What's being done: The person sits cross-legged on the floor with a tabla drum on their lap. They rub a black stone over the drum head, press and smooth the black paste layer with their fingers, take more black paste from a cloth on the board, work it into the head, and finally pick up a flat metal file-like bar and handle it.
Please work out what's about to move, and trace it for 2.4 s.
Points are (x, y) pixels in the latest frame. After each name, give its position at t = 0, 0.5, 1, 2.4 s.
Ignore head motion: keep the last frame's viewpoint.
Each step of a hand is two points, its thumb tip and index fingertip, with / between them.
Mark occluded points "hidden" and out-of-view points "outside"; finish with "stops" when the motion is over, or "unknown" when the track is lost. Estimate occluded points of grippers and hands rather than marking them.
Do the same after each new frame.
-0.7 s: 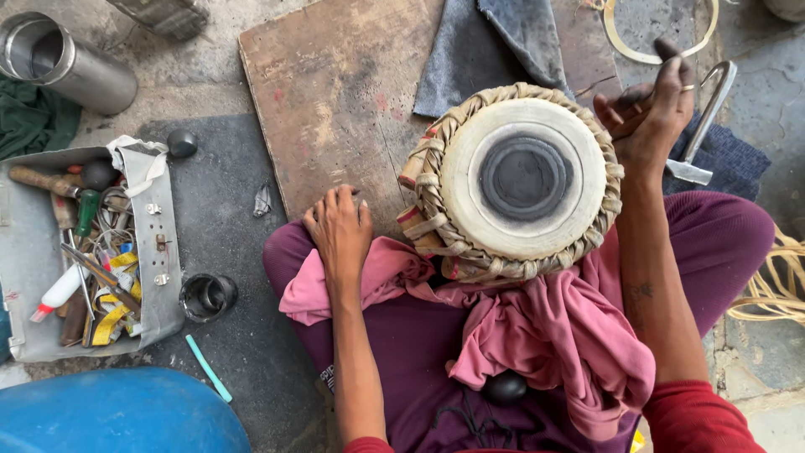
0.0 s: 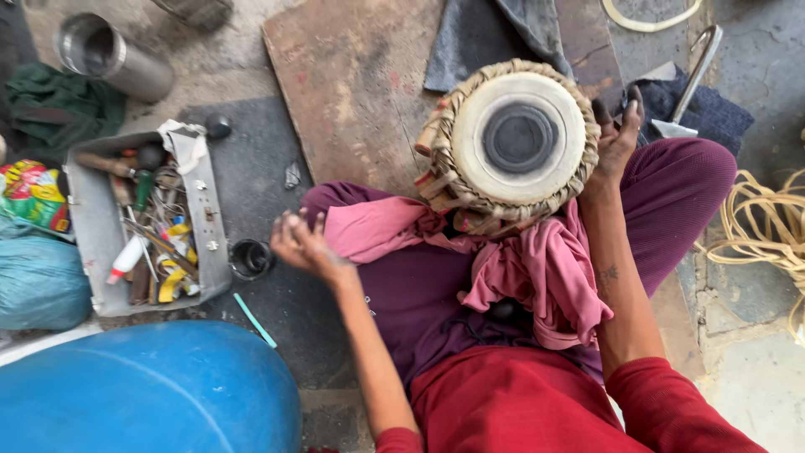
left hand: (293, 215)/(278, 215) (371, 141)/(344, 103) (374, 135)/(371, 130) (605, 256)/(573, 253)
right hand: (641, 98)/(635, 78) (643, 94)/(643, 75) (648, 172)/(685, 160) (623, 260)/(682, 251)

